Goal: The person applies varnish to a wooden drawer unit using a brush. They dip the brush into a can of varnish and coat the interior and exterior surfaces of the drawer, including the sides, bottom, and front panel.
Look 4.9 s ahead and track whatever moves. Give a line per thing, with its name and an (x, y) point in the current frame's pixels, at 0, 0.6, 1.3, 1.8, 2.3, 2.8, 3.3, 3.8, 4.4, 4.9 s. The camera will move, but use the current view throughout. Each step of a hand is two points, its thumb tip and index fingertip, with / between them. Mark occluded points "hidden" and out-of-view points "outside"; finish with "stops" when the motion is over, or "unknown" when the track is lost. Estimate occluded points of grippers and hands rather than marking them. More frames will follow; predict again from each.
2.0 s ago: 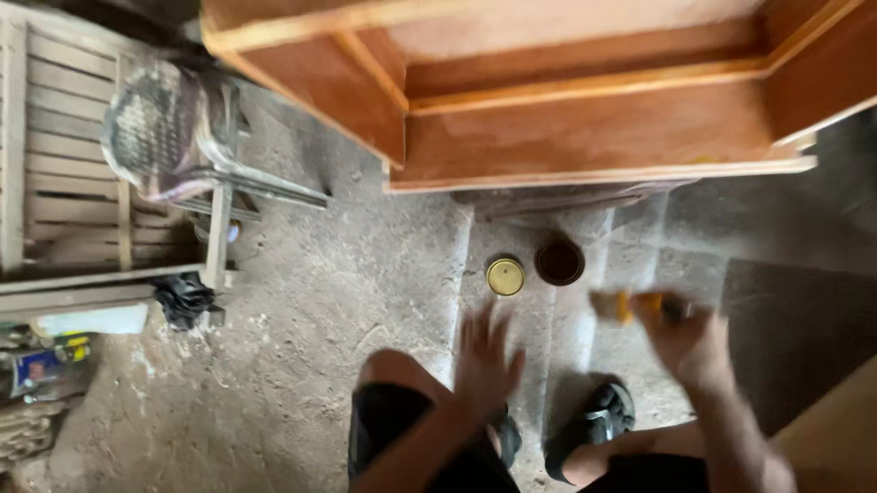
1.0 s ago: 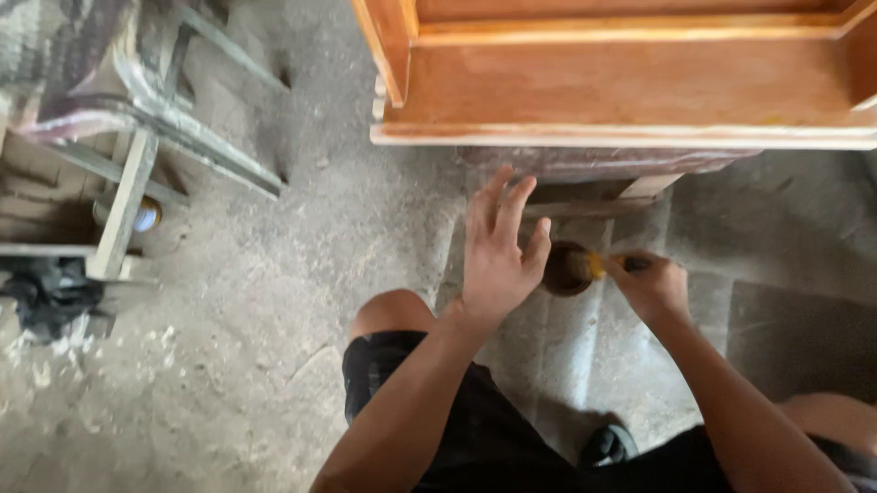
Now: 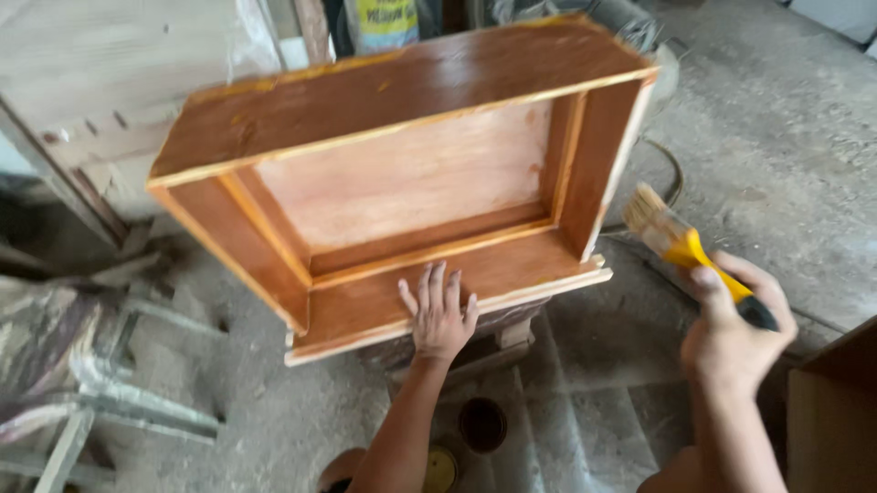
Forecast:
yellow-handled paintbrush: (692, 252) (665, 216) (672, 216) (627, 262) (620, 241) (644, 246) (633, 286) (626, 271) (602, 316) (583, 321)
right hand: (703, 272)/(712, 264) (663, 249)/(676, 234) (674, 216)/(687, 201) (632, 274)/(639, 261) (615, 244)/(621, 232) (634, 265)/(639, 251) (644, 305)/(638, 285) (652, 298)/(636, 274) (643, 334)/(626, 311) (609, 333)/(611, 331)

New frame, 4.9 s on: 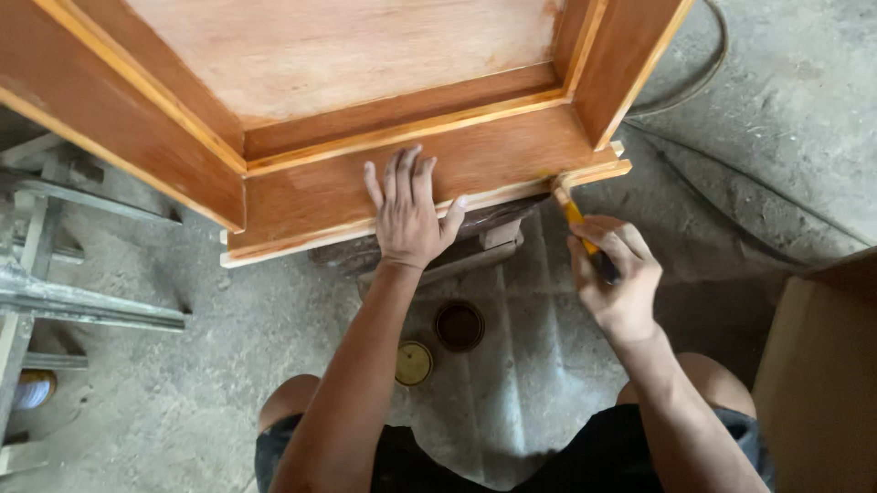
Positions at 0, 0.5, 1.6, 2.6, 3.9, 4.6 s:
yellow-handled paintbrush: (577, 222) (423, 267) (378, 259) (226, 302) (333, 273) (429, 243)
left hand: (464, 193)/(428, 156) (380, 282)/(350, 260) (280, 266)/(261, 257) (214, 298)/(248, 269) (254, 266)/(284, 248) (260, 266)/(280, 253)
right hand: (607, 238)/(610, 237) (469, 302)/(441, 280) (418, 292)/(391, 275) (269, 322)/(242, 305) (371, 296)/(349, 285) (432, 268)/(408, 246)

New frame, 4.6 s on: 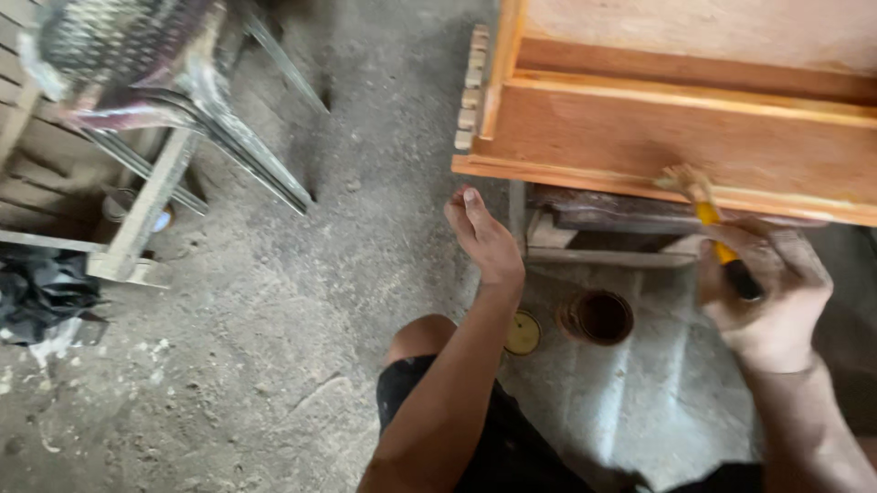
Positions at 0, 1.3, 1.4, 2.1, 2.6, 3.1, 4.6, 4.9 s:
yellow-handled paintbrush: (710, 222) (738, 235) (835, 249) outside (851, 229) outside (629, 279) (722, 312)
left hand: (467, 193)/(471, 187) (624, 222)/(607, 192) (629, 226)/(615, 194) (628, 226)/(615, 195) (629, 230)/(619, 201) (636, 246)/(634, 220) (573, 290)/(557, 258) (585, 200)/(573, 153)
right hand: (691, 250)/(684, 219) (777, 281)/(781, 258) (837, 261)/(838, 253) outside outside outside (644, 285)/(656, 290) (757, 313)/(741, 318)

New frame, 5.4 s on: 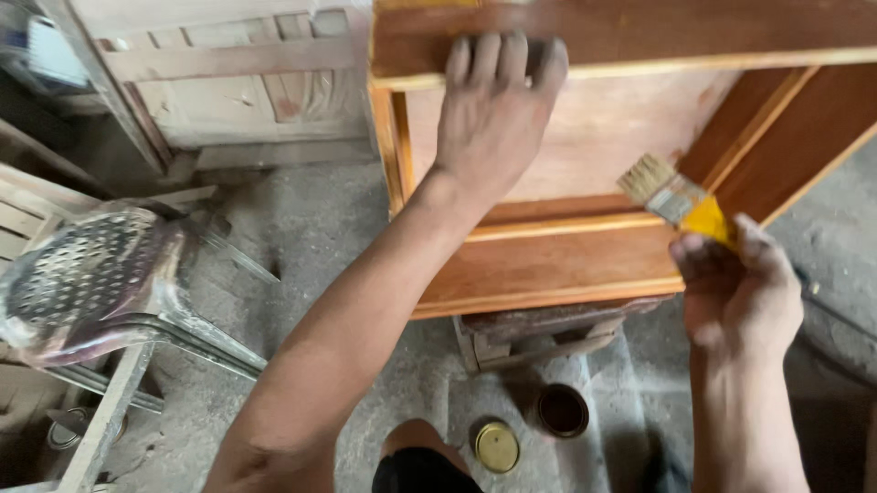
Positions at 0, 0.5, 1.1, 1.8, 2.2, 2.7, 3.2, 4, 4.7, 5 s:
yellow-handled paintbrush: (702, 216) (603, 95) (483, 137) (462, 176) (449, 199) (471, 112) (531, 40) (742, 56) (613, 138) (606, 149)
wooden drawer: (589, 144) (584, 146) (589, 140) (575, 144) (576, 140) (589, 137) (587, 136) (596, 142) (602, 156) (581, 159)
left hand: (542, 75)/(547, 39) (539, 16)/(538, 6) (536, 3)/outside (515, 13)/(523, 6) (524, 4)/outside outside outside (534, 22)/(533, 5) (549, 105)/(558, 67) (552, 111)/(552, 71)
right hand: (756, 239)/(740, 221) (588, 129)/(584, 117) (496, 126)/(498, 111) (449, 208)/(425, 188) (428, 172)/(428, 152) (475, 89)/(480, 84) (540, 81)/(541, 62) (685, 85)/(688, 90) (606, 160)/(613, 159) (571, 174)/(570, 174)

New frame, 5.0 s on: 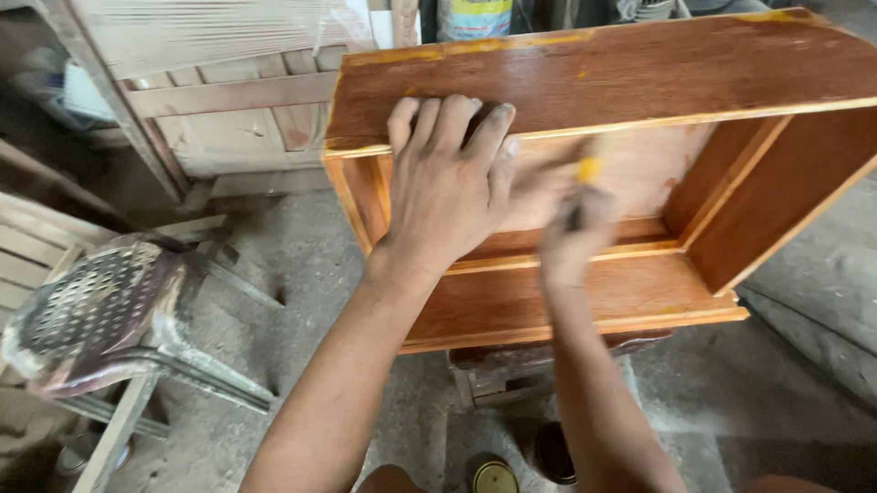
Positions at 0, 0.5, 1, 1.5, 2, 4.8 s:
yellow-handled paintbrush: (586, 173) (470, 243) (453, 255) hidden hidden (708, 444)
left hand: (509, 148)/(507, 108) (486, 159)/(463, 118) (487, 167)/(459, 118) (491, 167)/(456, 116) (493, 167)/(457, 112) (497, 162)/(463, 149)
right hand: (551, 198)/(551, 198) (477, 223)/(473, 203) (432, 240)/(432, 213) (451, 265)/(431, 253) (437, 243)/(440, 224) (763, 474)/(746, 464)

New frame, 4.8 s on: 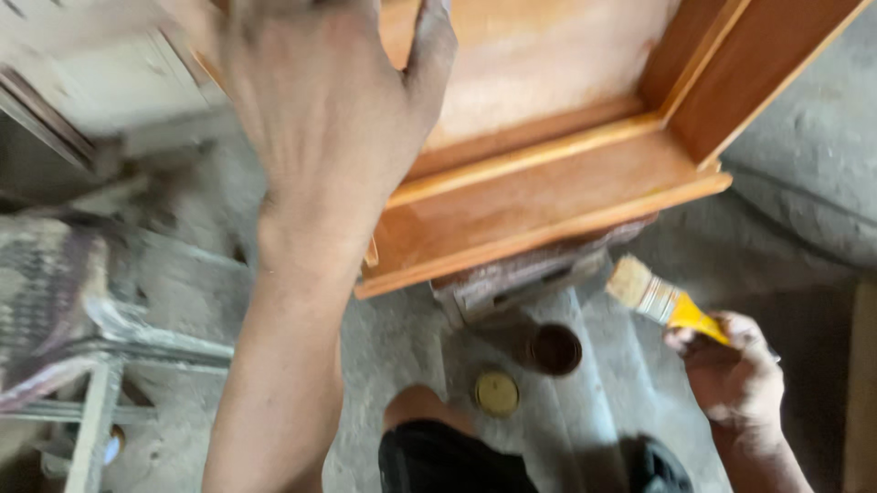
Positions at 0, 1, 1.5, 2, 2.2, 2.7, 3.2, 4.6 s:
yellow-handled paintbrush: (682, 312) (578, 165) (530, 98) (424, 191) (468, 80) (383, 64) (653, 22) outside
left hand: (420, 13)/outside outside outside outside outside outside (411, 9)/outside outside
right hand: (735, 330)/(718, 324) (401, 172)/(403, 161) (514, 128)/(510, 118) (412, 164)/(413, 157) (478, 129)/(483, 114) (408, 112)/(405, 86) (616, 53)/(609, 51) (633, 19)/(641, 10)

